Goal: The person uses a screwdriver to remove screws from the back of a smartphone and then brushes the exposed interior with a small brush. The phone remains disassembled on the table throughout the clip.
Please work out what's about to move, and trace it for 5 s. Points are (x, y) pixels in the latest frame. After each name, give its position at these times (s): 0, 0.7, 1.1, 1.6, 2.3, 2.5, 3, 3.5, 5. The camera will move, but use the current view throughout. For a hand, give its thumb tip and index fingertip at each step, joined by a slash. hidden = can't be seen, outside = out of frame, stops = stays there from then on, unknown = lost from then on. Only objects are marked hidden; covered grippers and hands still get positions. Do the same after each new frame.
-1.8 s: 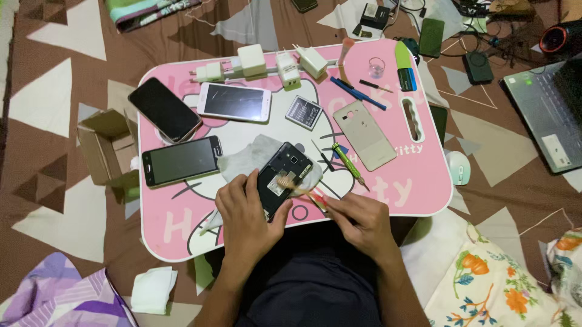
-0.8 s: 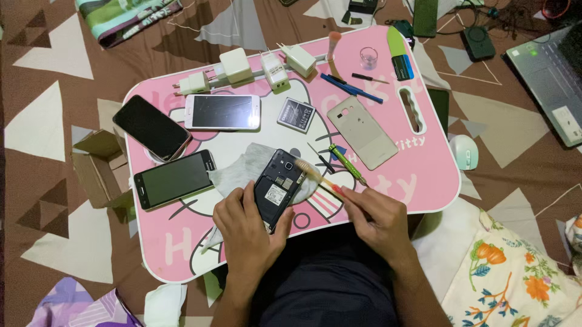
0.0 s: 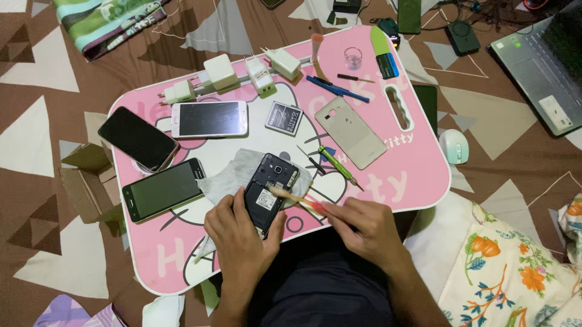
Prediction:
orange and red toothbrush: (315, 205) (300, 180) (306, 178) (303, 182) (306, 203) (307, 205) (319, 203) (325, 211) (292, 229)
left hand: (283, 215)/(240, 190) (282, 216)/(239, 191) (282, 216)/(239, 191) (282, 216)/(236, 191) (282, 214)/(237, 192) (282, 214)/(237, 192) (282, 214)/(237, 191) (283, 215)/(237, 193) (284, 219)/(227, 192)
right hand: (330, 216)/(324, 202) (311, 191)/(303, 178) (315, 191)/(312, 178) (317, 198)/(308, 181) (324, 218)/(318, 207) (323, 217)/(317, 204) (340, 218)/(331, 204) (344, 222)/(335, 210) (312, 242)/(303, 228)

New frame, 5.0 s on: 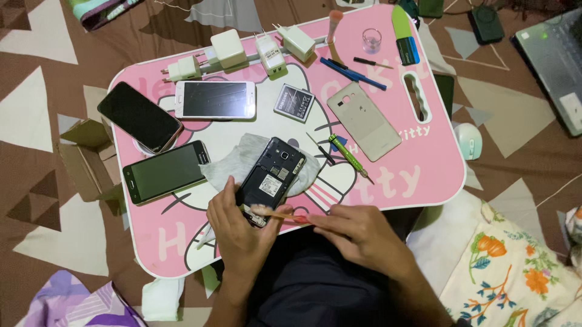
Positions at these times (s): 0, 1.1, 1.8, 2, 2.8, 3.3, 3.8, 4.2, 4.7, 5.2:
orange and red toothbrush: (298, 219) (304, 194) (282, 215) (286, 229) (288, 195) (294, 217) (301, 220) (313, 196) (328, 194) (338, 191)
left hand: (291, 208)/(231, 178) (292, 209)/(218, 180) (285, 213)/(204, 188) (282, 212)/(201, 188) (278, 210)/(197, 190) (278, 208)/(207, 186) (280, 208)/(213, 185) (282, 208)/(214, 183) (284, 207)/(218, 181) (289, 208)/(235, 179)
right hand: (318, 233)/(310, 219) (319, 211)/(313, 196) (305, 228)/(298, 215) (305, 235)/(296, 223) (302, 208)/(297, 195) (309, 229)/(303, 216) (320, 231)/(314, 218) (329, 210)/(324, 196) (346, 209)/(342, 195) (351, 208)/(349, 192)

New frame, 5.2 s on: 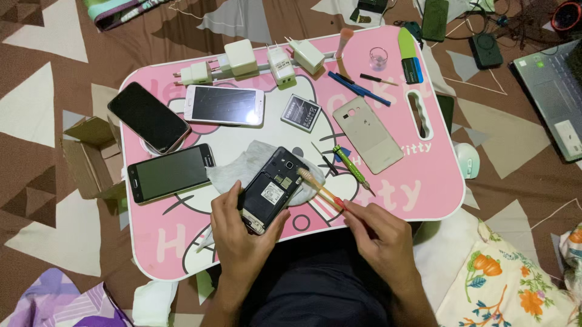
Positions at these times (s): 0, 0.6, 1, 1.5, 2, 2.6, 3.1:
orange and red toothbrush: (336, 200) (306, 197) (316, 172) (322, 178) (327, 174) (305, 189) (309, 185)
right hand: (349, 216)/(347, 201) (321, 210)/(316, 194) (328, 185)/(323, 173) (336, 190)/(331, 176) (338, 187)/(336, 172) (319, 203)/(313, 186) (319, 199)/(316, 185)

